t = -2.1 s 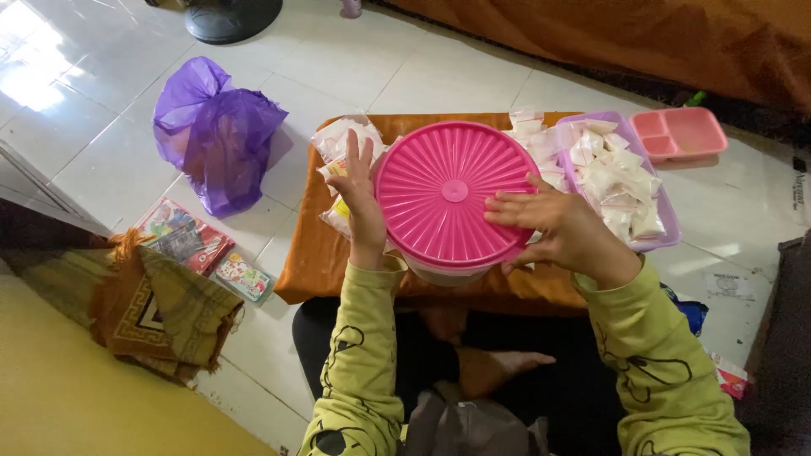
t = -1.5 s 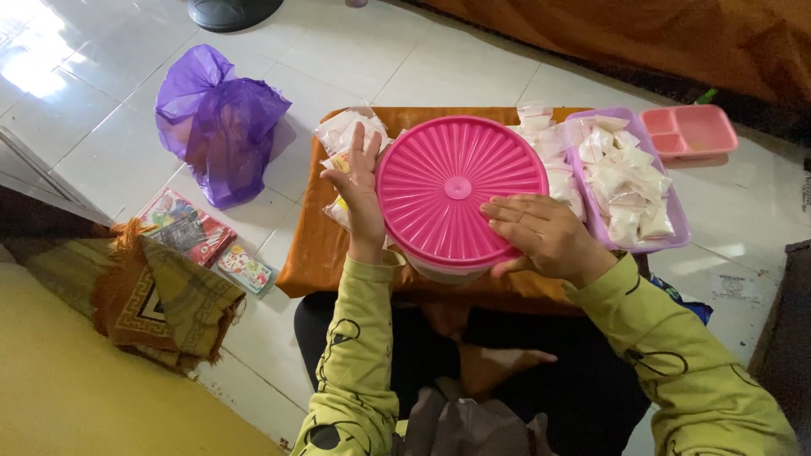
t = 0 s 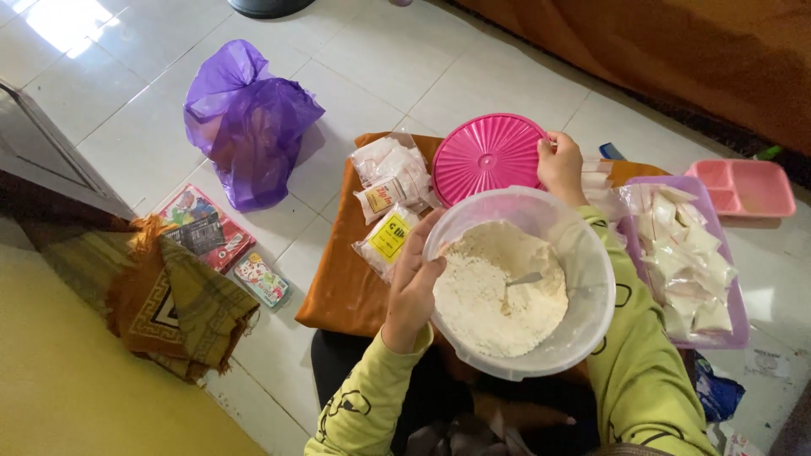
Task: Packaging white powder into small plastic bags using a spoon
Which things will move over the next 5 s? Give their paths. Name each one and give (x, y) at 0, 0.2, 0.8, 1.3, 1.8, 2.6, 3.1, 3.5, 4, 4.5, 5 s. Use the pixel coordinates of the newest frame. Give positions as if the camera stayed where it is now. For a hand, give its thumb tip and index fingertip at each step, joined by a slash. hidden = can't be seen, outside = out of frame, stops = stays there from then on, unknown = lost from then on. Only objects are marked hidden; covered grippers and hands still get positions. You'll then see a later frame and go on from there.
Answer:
small clear plastic bag: hidden hidden hidden (406, 281) (369, 279) (505, 277) (522, 259) (514, 253) (516, 251) (525, 255) (519, 268)
left hand: (446, 268)/(442, 213) (442, 268)/(437, 213) (378, 219)/(370, 209) (419, 306)/(394, 280) (388, 282)/(375, 273) (534, 301)/(522, 242) (523, 271)/(517, 243) (517, 271)/(506, 251) (517, 266)/(520, 254) (531, 270)/(516, 243) (527, 272)/(528, 244)
right hand: (540, 140)/(545, 136) (521, 157)/(536, 144) (514, 251)/(518, 220) (514, 252)/(521, 224) (513, 254)/(522, 226) (513, 272)/(509, 258) (517, 278)/(519, 239) (531, 267)/(522, 255) (525, 273)/(527, 245) (516, 283)/(538, 263) (506, 297)/(520, 273)

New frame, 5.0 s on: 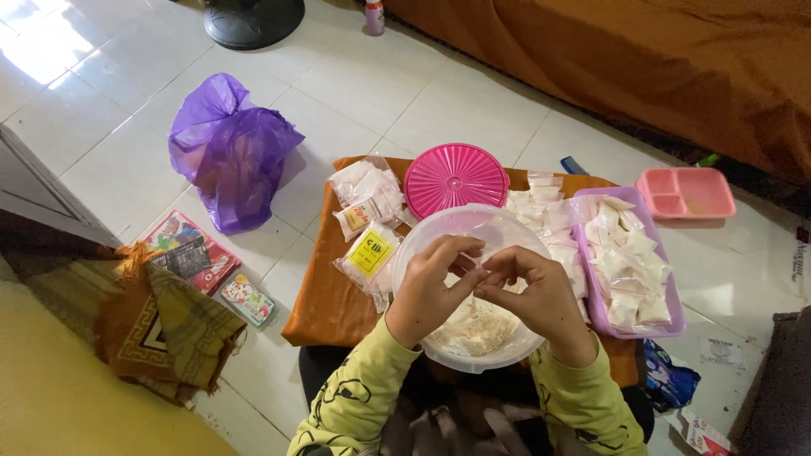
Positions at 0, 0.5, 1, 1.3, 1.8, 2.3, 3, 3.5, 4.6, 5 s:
small clear plastic bag: (479, 266) (477, 263) (479, 266) (469, 253) (482, 251) (475, 245) (484, 255) (479, 245) (483, 256) (483, 267)
left hand: (484, 269)/(484, 243) (483, 276)/(480, 253) (479, 272)/(480, 257) (474, 256)/(459, 237) (449, 240)/(447, 230) (460, 250)/(457, 225) (480, 255)/(482, 244) (480, 259)/(487, 254) (472, 255)/(490, 251) (502, 299)/(486, 227)
right hand: (471, 293)/(481, 270) (486, 273)/(490, 267) (495, 272)/(486, 275) (498, 274)/(479, 270) (550, 253)/(514, 253) (520, 259)/(502, 236) (493, 262)/(493, 267) (484, 256)/(485, 270) (485, 263)/(487, 267) (495, 259)/(484, 262)

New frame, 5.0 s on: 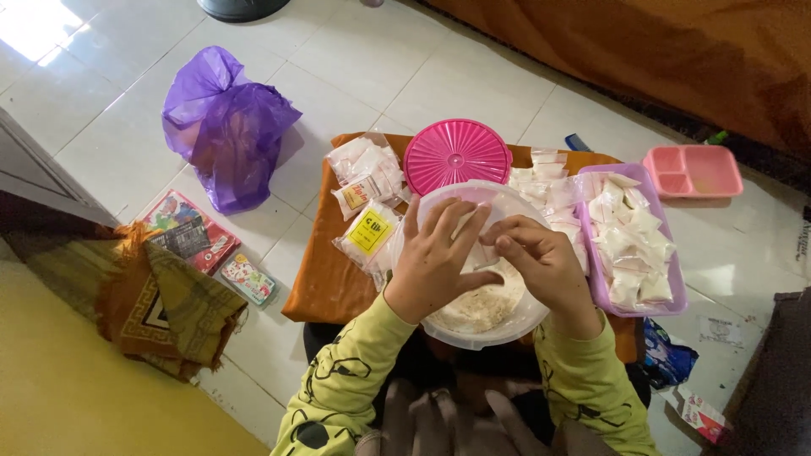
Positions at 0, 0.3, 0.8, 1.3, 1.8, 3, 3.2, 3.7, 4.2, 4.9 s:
long metal spoon: hidden hidden hidden hidden (482, 256) (569, 226) (571, 226) (573, 226) (570, 228) (501, 261)
small clear plastic bag: (484, 248) (480, 243) (470, 261) (455, 251) (438, 239) (454, 249) (454, 248) stops
left hand: (503, 280)/(487, 207) (491, 260)/(474, 228) (493, 278)/(470, 242) (487, 264)/(460, 240) (473, 250)/(446, 230) (487, 265)/(457, 240) (486, 265)/(456, 239) (486, 265)/(460, 238) (486, 266)/(456, 238) (484, 259)/(456, 233)
right hand: (496, 240)/(485, 243) (505, 259)/(478, 250) (498, 296)/(473, 268) (523, 273)/(496, 224) (478, 259)/(477, 259) (609, 213)/(611, 217) (616, 213)/(615, 217) (622, 210)/(620, 215) (636, 216)/(635, 215) (546, 291)/(546, 288)

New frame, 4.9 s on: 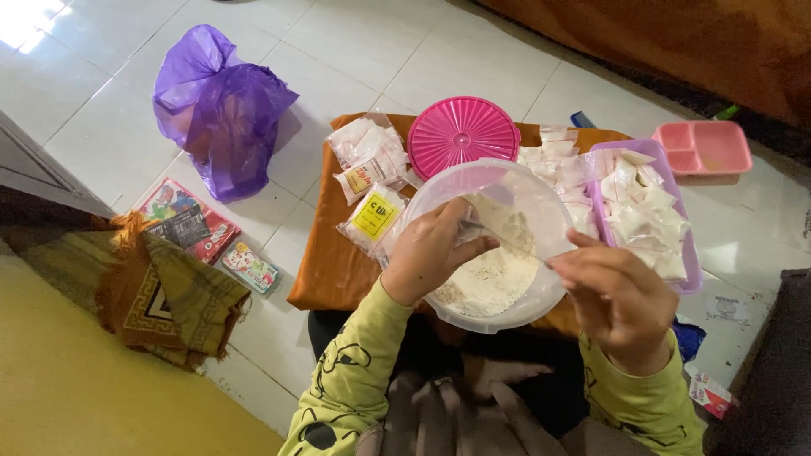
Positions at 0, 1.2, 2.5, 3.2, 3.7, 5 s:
long metal spoon: (513, 246) (500, 249) (519, 244) (508, 255) (554, 230) (477, 250)
right hand: (561, 275)/(562, 273) (516, 225)/(516, 227) (560, 260)/(565, 261) (546, 275)/(541, 274) (633, 253)/(632, 256) (487, 224)/(488, 229)

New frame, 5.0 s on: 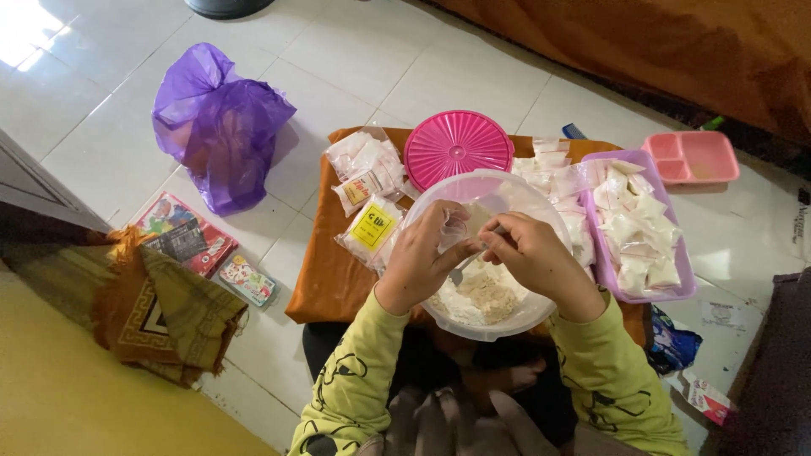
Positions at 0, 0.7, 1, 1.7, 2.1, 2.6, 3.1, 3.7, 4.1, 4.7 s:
long metal spoon: (473, 258) (550, 218) (588, 214) (493, 253) (506, 246) (511, 215) (502, 212) (481, 238) (524, 213) (558, 217)
left hand: (482, 242)/(464, 217) (488, 253)/(467, 220) (490, 256)/(467, 229) (486, 249)/(470, 226) (487, 243)/(472, 224) (473, 234)/(471, 208) (474, 238)/(468, 202) (473, 233)/(467, 201) (479, 235)/(466, 192) (484, 248)/(457, 186)
right hand: (482, 232)/(483, 238) (612, 196)/(601, 198) (684, 199)/(671, 199) (537, 288)/(523, 281) (575, 288)/(573, 284) (539, 205)/(528, 207) (524, 200)/(513, 204) (490, 220)/(484, 226) (576, 191)/(562, 192) (630, 203)/(623, 197)

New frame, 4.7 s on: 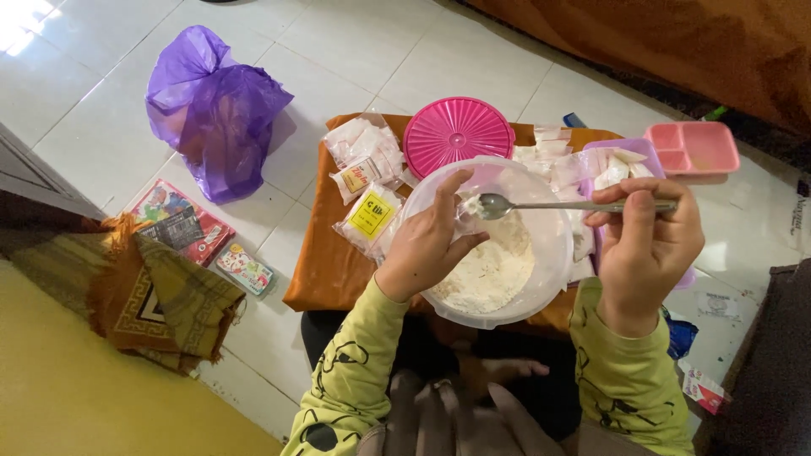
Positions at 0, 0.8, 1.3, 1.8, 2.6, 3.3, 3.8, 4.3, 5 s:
long metal spoon: (564, 205) (506, 233) (553, 213) (514, 204) (486, 227) (562, 205) (593, 205) (584, 217) (510, 246)
small clear plastic bag: (466, 222) (461, 219) (462, 212) (450, 218) (455, 209) (457, 217) (466, 228) stops
left hand: (487, 236)/(461, 172) (484, 232)/(474, 204) (468, 221)/(470, 187) (462, 221)/(468, 199) (473, 221)/(459, 202) (482, 238)/(461, 210) (490, 256)/(471, 225) (495, 252)/(468, 220) (491, 247)/(470, 208)
right hand: (639, 191)/(631, 185) (563, 265)/(553, 258) (648, 255)/(652, 248) (549, 197)/(538, 196) (503, 213)/(493, 217) (620, 192)/(614, 185) (656, 198)/(650, 194) (658, 207)/(653, 202) (551, 291)/(552, 286)

